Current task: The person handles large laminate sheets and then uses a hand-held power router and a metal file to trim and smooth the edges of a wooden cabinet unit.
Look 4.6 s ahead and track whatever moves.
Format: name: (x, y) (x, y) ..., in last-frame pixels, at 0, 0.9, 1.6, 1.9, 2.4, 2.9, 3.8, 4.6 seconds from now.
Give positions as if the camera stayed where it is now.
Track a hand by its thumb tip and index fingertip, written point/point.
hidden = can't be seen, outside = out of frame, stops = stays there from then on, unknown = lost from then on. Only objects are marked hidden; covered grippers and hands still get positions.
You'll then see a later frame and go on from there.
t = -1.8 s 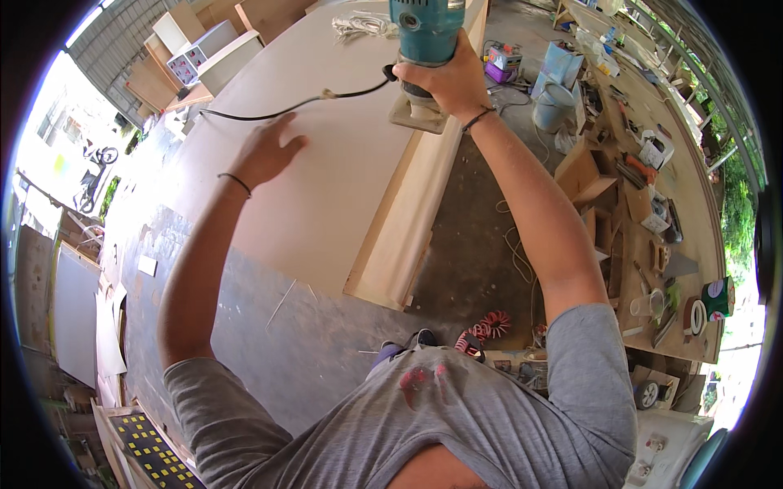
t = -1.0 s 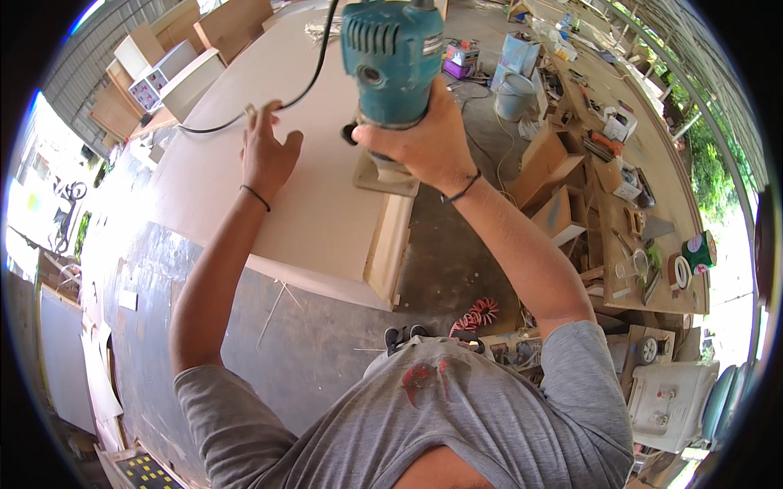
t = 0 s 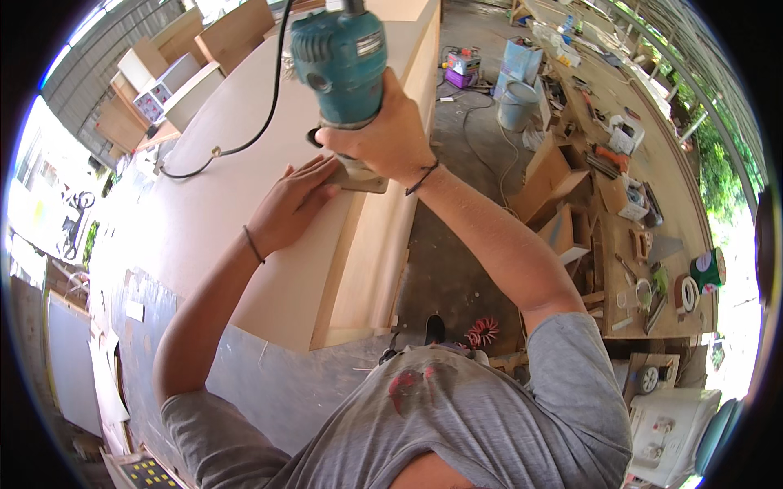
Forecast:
teal corded power router: (345, 88) (371, 46) (389, 23) (392, 16) (405, 4) outside outside outside
left hand: (332, 190)/(334, 160) (354, 126)/(359, 111) (372, 92)/(376, 82) (377, 81)/(385, 70) (392, 60)/(395, 54) (400, 47)/(401, 40) (406, 36)/(405, 31) (410, 29)/(410, 25)
right hand: (327, 130)/(361, 85) (356, 75)/(381, 44) (374, 45)/(394, 25) (381, 38)/(399, 17) (394, 22)/(409, 8) (401, 12)/outside (408, 5)/outside (410, 2)/outside

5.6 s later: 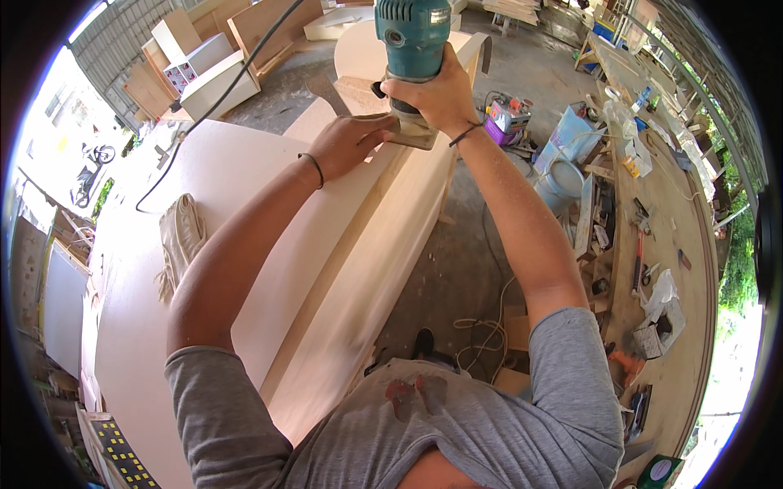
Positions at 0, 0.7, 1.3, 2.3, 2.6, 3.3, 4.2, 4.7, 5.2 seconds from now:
teal corded power router: (412, 51) (424, 37) (434, 29) (449, 20) (457, 17) (465, 13) (468, 6) stops
left hand: (385, 133)/(394, 120) (401, 113)/(408, 100) (410, 99)/(415, 87) (427, 79)/(430, 71) (432, 74)/(439, 67) (440, 63)/(446, 57) (446, 54)/(450, 47) (450, 51)/(454, 44) (454, 48)/(457, 43)
right hand: (387, 85)/(419, 53) (403, 66)/(429, 40) (414, 56)/(439, 31) (432, 39)/(452, 21) (443, 35)/(459, 20) (451, 27)/(467, 13) (459, 19)/(472, 8) stops

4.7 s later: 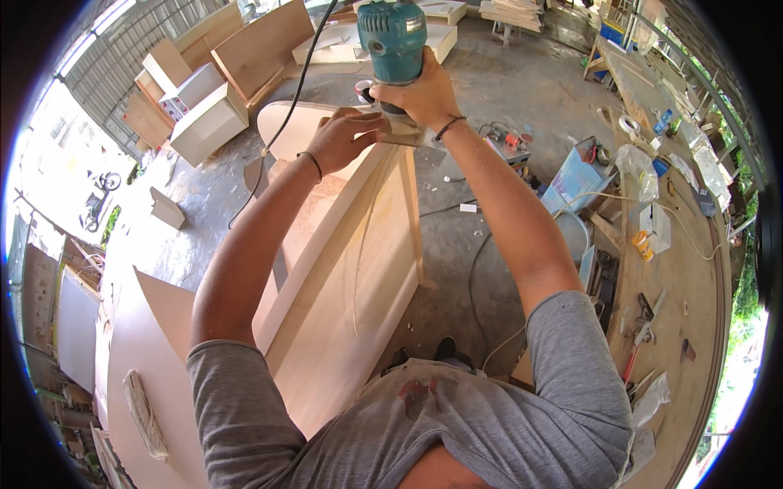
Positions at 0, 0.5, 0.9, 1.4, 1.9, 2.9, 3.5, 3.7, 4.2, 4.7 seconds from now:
teal corded power router: (394, 57) (402, 54) (403, 52) (405, 50) (410, 49) (435, 47) (548, 116) (550, 161) (549, 135) (504, 107)
left hand: (378, 137)/(386, 122) (384, 130)/(390, 118) (386, 128)/(394, 116) (388, 124)/(395, 114) (390, 121)/(397, 110) (416, 114)/(421, 101) (410, 135)/(398, 110) (397, 142)/(391, 105) (295, 89)/(281, 91) (251, 38)/(232, 36)
right hand: (375, 90)/(406, 60) (381, 86)/(409, 55) (384, 81)/(409, 52) (385, 80)/(410, 51) (389, 78)/(414, 50) (416, 74)/(440, 45) (518, 142)/(541, 112) (520, 182)/(540, 154) (528, 161)/(541, 134) (499, 131)/(503, 106)

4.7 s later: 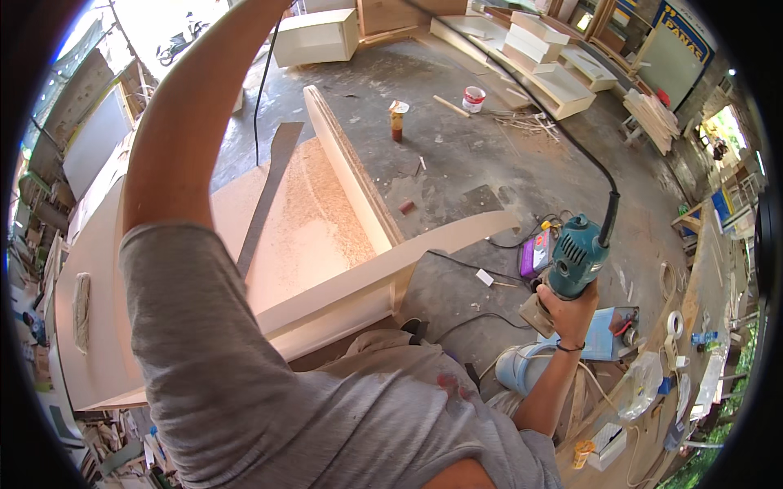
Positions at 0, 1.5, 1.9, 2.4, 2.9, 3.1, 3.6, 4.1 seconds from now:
teal corded power router: (571, 264) (550, 143) (521, 114) (494, 87) (453, 81) (431, 81) (424, 102) (498, 119)
left hand: outside (537, 124)/(527, 110) (517, 116)/(507, 97) (493, 88)/(480, 77) (460, 78)/(445, 83) (448, 79)/(447, 89) (438, 76)/(439, 74) (515, 126)/(516, 124)
right hand: (543, 286)/(572, 260) (550, 159)/(553, 146) (531, 129)/(525, 115) (505, 95)/(495, 86) (463, 78)/(446, 73) (441, 79)/(424, 76) (413, 119)/(402, 123) (469, 100)/(468, 107)

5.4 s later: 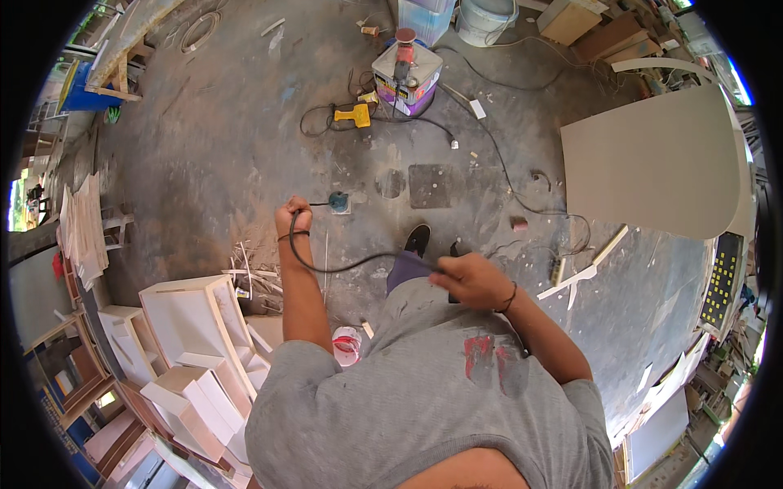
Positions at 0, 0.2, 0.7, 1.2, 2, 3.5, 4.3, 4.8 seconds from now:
teal corded power router: (339, 202) (341, 203) (349, 197) (356, 198) (360, 208) (389, 207) (408, 185) (408, 185)
left hand: (291, 200)/(288, 200) (286, 202)/(284, 205) (312, 197)/(313, 198) (321, 198)/(322, 199) (336, 215)/(337, 215) (397, 215)/(397, 219) (409, 210)/(405, 206) (541, 250)/(524, 249)
right hand: (434, 285)/(447, 282) (427, 294)/(438, 287) (465, 283)/(472, 279) (465, 284)/(471, 281) (467, 291)/(470, 282) (462, 265)/(464, 264) (547, 320)/(547, 312) (574, 327)/(571, 321)

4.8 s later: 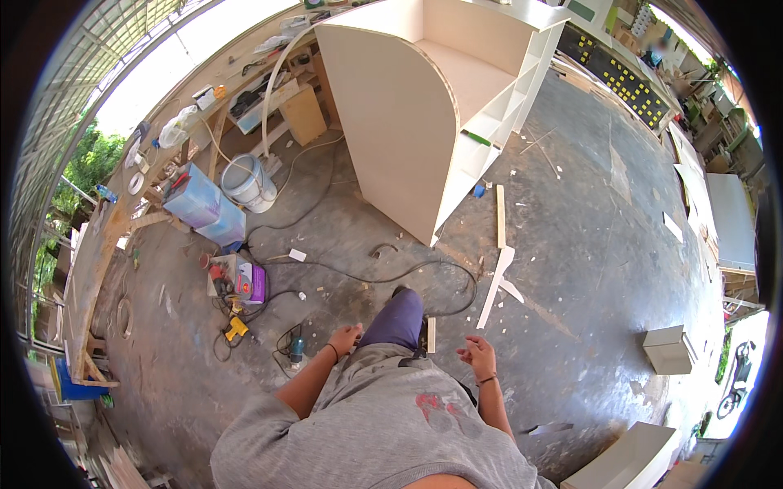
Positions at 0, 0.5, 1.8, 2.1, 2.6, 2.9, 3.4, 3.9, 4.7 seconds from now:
metal file with green handle: (480, 139) (480, 139) (483, 150) (482, 162) (480, 179) (479, 190) (538, 208) (516, 15) (384, 3)
left hand: (361, 324)/(360, 332) (383, 262)/(381, 273) (332, 168)/(327, 174) (321, 36)/(310, 38) (326, 32)/(315, 28) (317, 39)/(309, 39) (342, 31)/(335, 37) (327, 23)/(326, 23) (276, 67)/(293, 57)
right hand: (469, 342)/(466, 338) (488, 234)/(487, 232) (457, 165)/(456, 156) (457, 171)/(457, 160) (460, 172)/(462, 167) (479, 211)/(485, 214) (524, 248)/(518, 262) (546, 38)/(558, 42) outside

